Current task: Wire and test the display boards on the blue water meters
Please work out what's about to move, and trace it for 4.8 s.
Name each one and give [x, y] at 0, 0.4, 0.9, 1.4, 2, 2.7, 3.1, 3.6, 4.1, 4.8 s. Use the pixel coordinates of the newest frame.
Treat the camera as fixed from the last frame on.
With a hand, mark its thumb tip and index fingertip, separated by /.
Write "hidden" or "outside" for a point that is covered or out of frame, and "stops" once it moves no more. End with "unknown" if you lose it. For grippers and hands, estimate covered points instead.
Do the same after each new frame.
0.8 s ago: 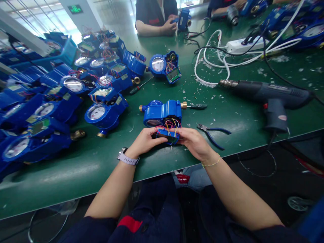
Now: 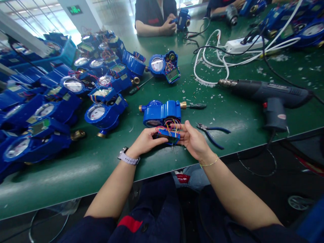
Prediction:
right hand: [183, 120]/[172, 128] [175, 134]/[178, 130] [178, 128]/[181, 130] [179, 127]/[180, 129] [175, 134]/[177, 132] [174, 135]/[177, 136] [175, 131]/[177, 135] [177, 139]/[175, 133] [177, 141]/[177, 136] [177, 140]/[179, 137]

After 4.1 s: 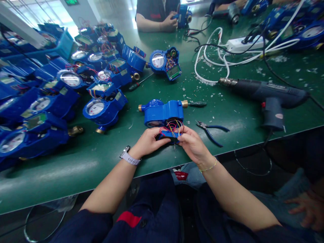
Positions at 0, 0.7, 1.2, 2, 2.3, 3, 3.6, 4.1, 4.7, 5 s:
right hand: [178, 138]/[178, 133] [177, 136]/[179, 134] [176, 128]/[178, 131] [176, 132]/[179, 133] [179, 130]/[177, 130] [176, 130]/[177, 132] [177, 129]/[178, 133] [185, 125]/[178, 131] [180, 134]/[181, 134] [180, 130]/[180, 132]

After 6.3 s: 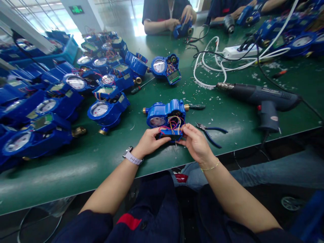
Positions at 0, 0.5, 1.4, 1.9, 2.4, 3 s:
display board in blue tray: [172, 134] [171, 137] [173, 139] [178, 136] [173, 139] [180, 133]
dark gray heat gun: [264, 99] [264, 99] [264, 99] [264, 99] [264, 99] [280, 99]
left hand: [170, 138]/[172, 133] [171, 139]/[172, 134] [169, 132]/[168, 134] [170, 134]/[169, 131] [175, 147]/[173, 132] [180, 141]/[176, 127]
right hand: [182, 127]/[183, 130] [180, 133]/[182, 132] [184, 132]/[187, 135] [193, 128]/[195, 129] unknown

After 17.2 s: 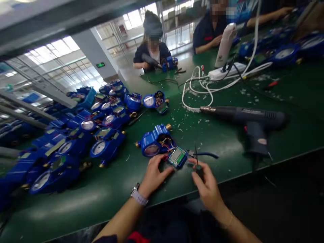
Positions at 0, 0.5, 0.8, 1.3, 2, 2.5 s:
display board in blue tray: [177, 158] [178, 157] [176, 159] [172, 166] [167, 168] [166, 169]
screwdriver with dark green handle: hidden [187, 161] [186, 163] [185, 168] [190, 171] [193, 185]
left hand: [171, 168]/[168, 156] [169, 164]/[167, 164] [163, 161]/[162, 163] [173, 182]/[171, 156] [168, 184]/[170, 154] [168, 186]/[170, 158]

